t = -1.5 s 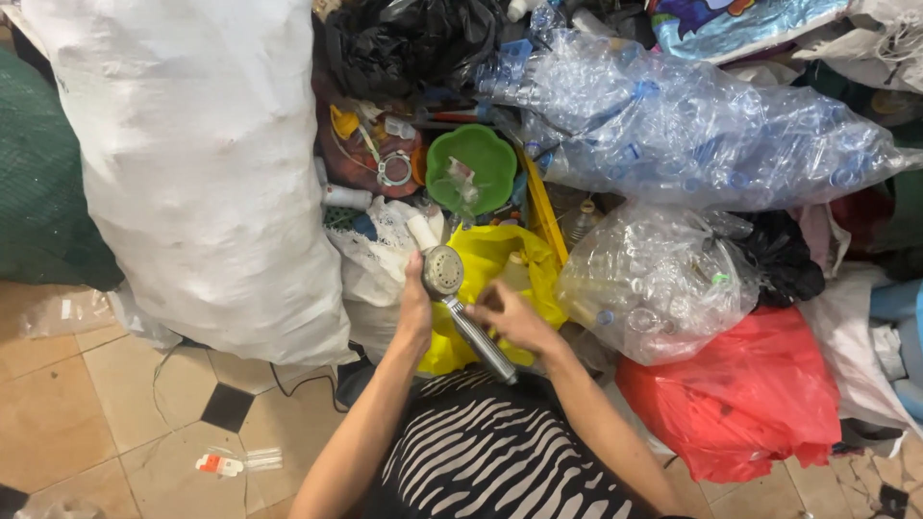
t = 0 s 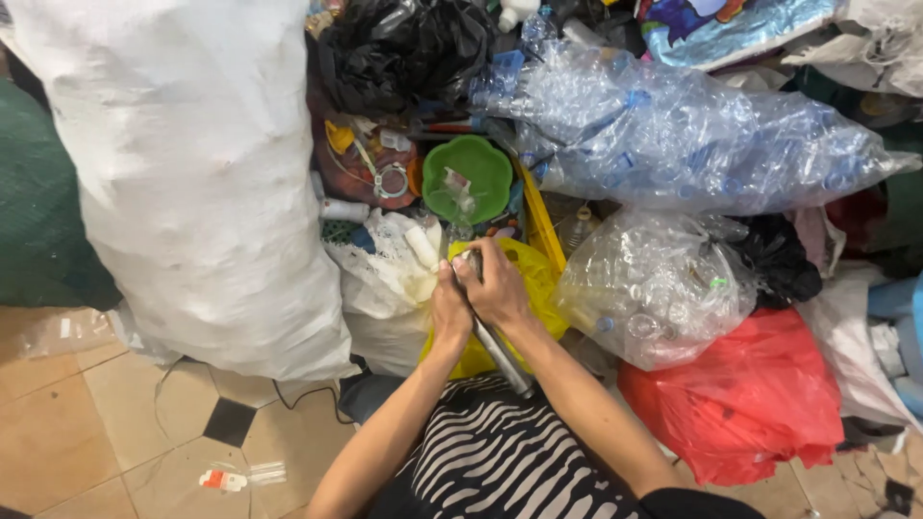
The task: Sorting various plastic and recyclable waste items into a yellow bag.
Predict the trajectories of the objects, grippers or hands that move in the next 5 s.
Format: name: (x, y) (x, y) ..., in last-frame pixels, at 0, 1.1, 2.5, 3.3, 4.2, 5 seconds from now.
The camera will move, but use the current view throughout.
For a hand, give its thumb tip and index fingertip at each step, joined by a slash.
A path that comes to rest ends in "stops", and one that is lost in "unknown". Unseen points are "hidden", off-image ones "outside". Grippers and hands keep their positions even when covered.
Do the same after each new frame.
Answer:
yellow plastic bag: (512, 300) (497, 297) (426, 265) (444, 248) (433, 282) (432, 317)
slim white plastic bottle: (343, 211) (343, 211) (343, 211) (372, 184) (669, 125) hidden
left hand: (442, 265)/(465, 273) (470, 255)/(448, 241) (348, 291)/(349, 288) (346, 282)/(345, 278) (350, 263)/(344, 260) (364, 293)/(365, 281)
right hand: (459, 261)/(469, 248) (534, 326)/(546, 322) (374, 191)/(375, 188) (354, 204)/(358, 198) (622, 153)/(638, 129) (475, 341)/(479, 323)

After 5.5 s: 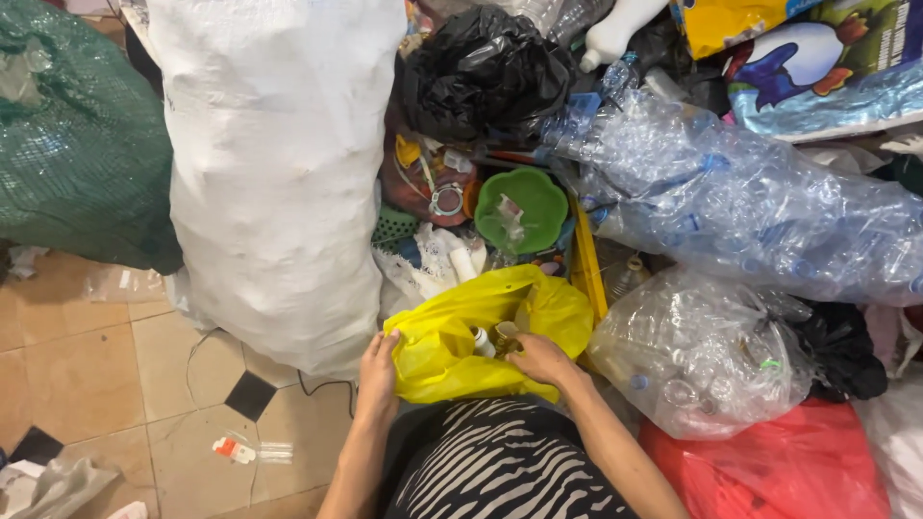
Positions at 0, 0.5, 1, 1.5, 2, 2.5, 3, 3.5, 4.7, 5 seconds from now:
yellow plastic bag: (483, 334) (488, 322) (492, 306) (492, 293) (488, 309) (489, 316) (510, 282) (509, 275) (546, 289) (545, 287)
short white pipe fitting: (461, 264) (461, 264) (461, 264) (461, 264) (461, 264) (461, 264) (461, 264) (527, 208) (509, 306) (509, 306)
left hand: (395, 333)/(400, 325) (406, 340)/(418, 344) (394, 352)/(406, 362) (400, 341)/(406, 354) (402, 333)/(411, 342) (411, 313)/(422, 318) (432, 299)/(441, 302) (432, 289)/(435, 294) (503, 264)/(510, 255) (502, 259)/(506, 251)
right hand: (508, 357)/(512, 336) (510, 264)/(509, 257) (466, 282)/(467, 270) (465, 260)/(465, 250) (473, 252)/(475, 251) (530, 305)/(532, 313) (541, 270)/(540, 276) (525, 228)/(537, 215) (548, 338)/(562, 346) (560, 290)/(568, 285)

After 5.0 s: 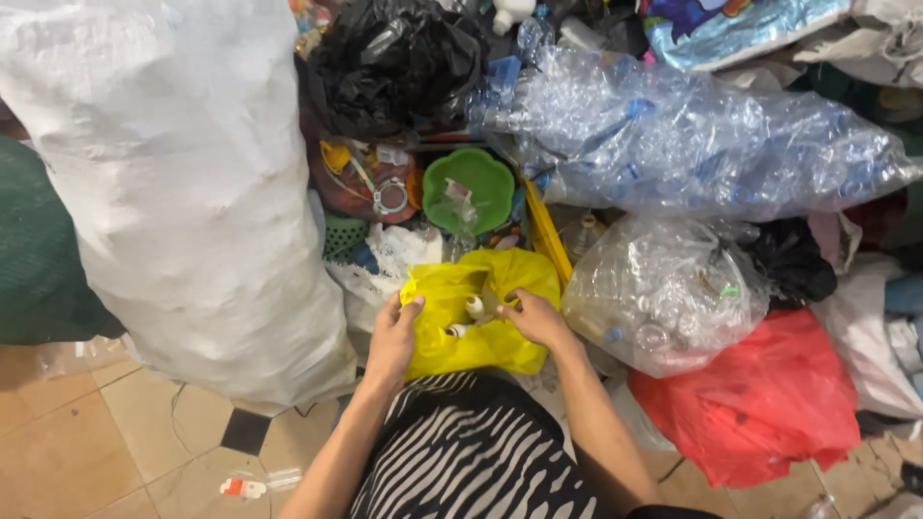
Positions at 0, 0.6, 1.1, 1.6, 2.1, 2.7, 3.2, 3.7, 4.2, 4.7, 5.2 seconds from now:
yellow plastic bag: (479, 313) (467, 285) (464, 278) (463, 278) (475, 297) (469, 293) (461, 273) (465, 263) (465, 262) (462, 257) (454, 262)
small grey plastic piece: hidden hidden hidden (521, 189) (467, 288) hidden hidden hidden hidden hidden hidden
small clear plastic bottle: (460, 239) (460, 239) (460, 239) (460, 239) (460, 239) (460, 239) (460, 239) (460, 239) (460, 239) (482, 211) (497, 199)
left hand: (419, 301)/(426, 286) (398, 289)/(404, 280) (394, 285)/(400, 282) (398, 277)/(407, 272) (420, 285)/(427, 276) (404, 286)/(411, 279) (394, 282)/(401, 279) (398, 272)/(404, 270) stops
right hand: (499, 307)/(509, 297) (487, 244)/(484, 250) (461, 219)/(471, 206) (529, 200)/(524, 199) (467, 324)/(463, 327) (475, 268)/(470, 265) (499, 217)/(507, 201) (486, 218)/(488, 195) (487, 222)/(490, 195) (478, 218)/(482, 187) (502, 199)/(507, 185)

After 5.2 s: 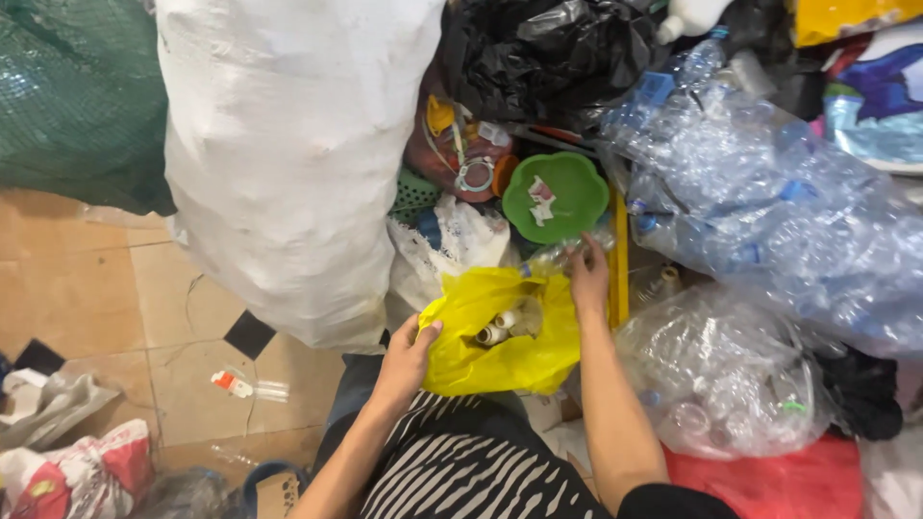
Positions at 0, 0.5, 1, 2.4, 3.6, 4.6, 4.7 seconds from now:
yellow plastic bag: (500, 330) (510, 370) (503, 372) (458, 339) (509, 389) stops
small clear plastic bottle: (565, 252) outside hidden hidden hidden hidden hidden
orange plastic scoop: (438, 115) (438, 115) (438, 115) (458, 129) (738, 241) (531, 235) (531, 235)
white plastic strip with ring: (464, 164) (464, 164) (464, 164) (483, 195) (504, 232) stops
left hand: (439, 323)/(447, 316) (447, 336)/(458, 320) (443, 338)/(453, 325) (386, 335)/(400, 328) (435, 351)/(440, 337) (433, 364)/(446, 353) (431, 366)/(444, 355)
right hand: (570, 251)/(580, 235) (908, 307)/outside (495, 398)/(502, 383) (425, 154)/(436, 145) (860, 316)/(829, 288) (557, 250)/(568, 228) (559, 213)/(571, 189)

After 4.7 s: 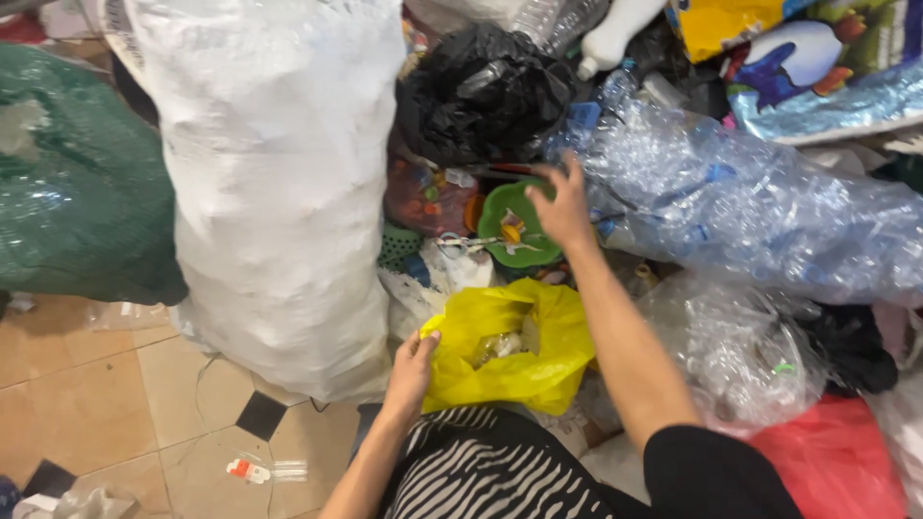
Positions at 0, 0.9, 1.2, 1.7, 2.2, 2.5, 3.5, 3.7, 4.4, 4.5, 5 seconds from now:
yellow plastic bag: (505, 347) (507, 345) (503, 335) (502, 329) (498, 324) (507, 307) (487, 279) (489, 285) (507, 298) (507, 298) (497, 283)
orange plastic scoop: (511, 232) (511, 232) (511, 232) (511, 232) (511, 232) (511, 232) (521, 204) (550, 219) hidden hidden hidden
small black plastic bag: hidden (491, 78) (491, 78) (458, 85) hidden hidden hidden hidden hidden hidden hidden
left hand: (435, 333)/(445, 327) (431, 329)/(441, 323) (428, 324)/(437, 320) (424, 321)/(432, 316) (424, 313)/(431, 310) (440, 296)/(449, 292) (434, 281)/(444, 274) (435, 281)/(446, 275) (448, 296)/(458, 292) (445, 298)/(455, 295) (440, 302)/(449, 298)
right hand: (529, 190)/(536, 170) outside (598, 107)/(600, 95) (497, 107)/(499, 105) outside (545, 193)/(541, 189) (518, 215)/(525, 197) (540, 240)/(553, 217) (498, 251)/(499, 249) (491, 239)/(494, 238) (484, 243)/(488, 232)

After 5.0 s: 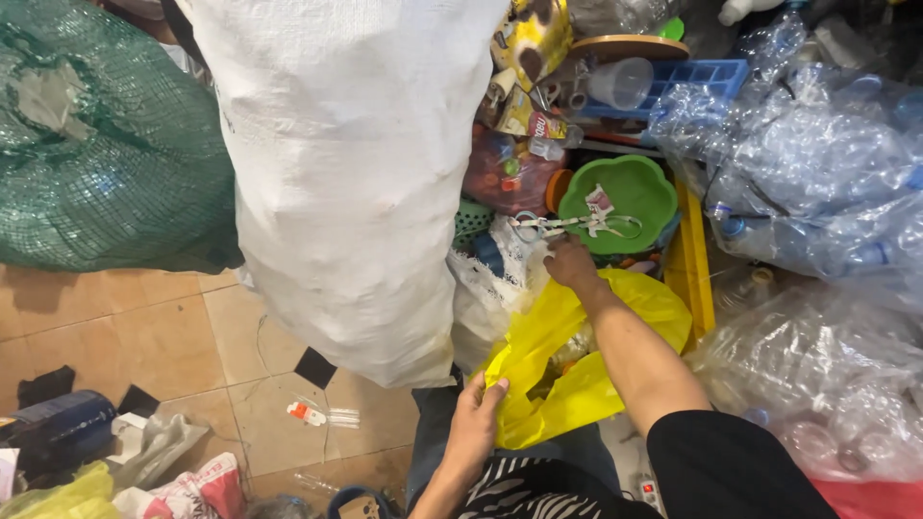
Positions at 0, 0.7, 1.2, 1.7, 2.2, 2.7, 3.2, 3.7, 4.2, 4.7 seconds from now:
yellow plastic bag: (577, 358) (570, 364) (559, 350) (566, 366) (579, 396) (581, 410) (580, 407) (580, 406) (609, 430) (572, 427)
small clear ribbed plastic piece: hidden hidden hidden (560, 301) (809, 441) (648, 483) stops
left hand: (505, 382)/(514, 369) (500, 380)/(509, 370) (486, 384)/(496, 373) (493, 384)/(503, 372) (506, 400)/(510, 378) (509, 405)/(513, 381) (505, 409)/(513, 384) (538, 400)/(535, 374) (628, 455)/(625, 421) (494, 427)/(491, 388)
right hand: (546, 260)/(550, 246) (534, 262)/(537, 246) (536, 234)/(548, 222) (555, 300)/(572, 287) (746, 371)/(746, 367) (630, 409)/(627, 397) (636, 435)/(645, 414) (636, 425)/(642, 401) (652, 440)/(661, 420) (643, 416)/(652, 392)

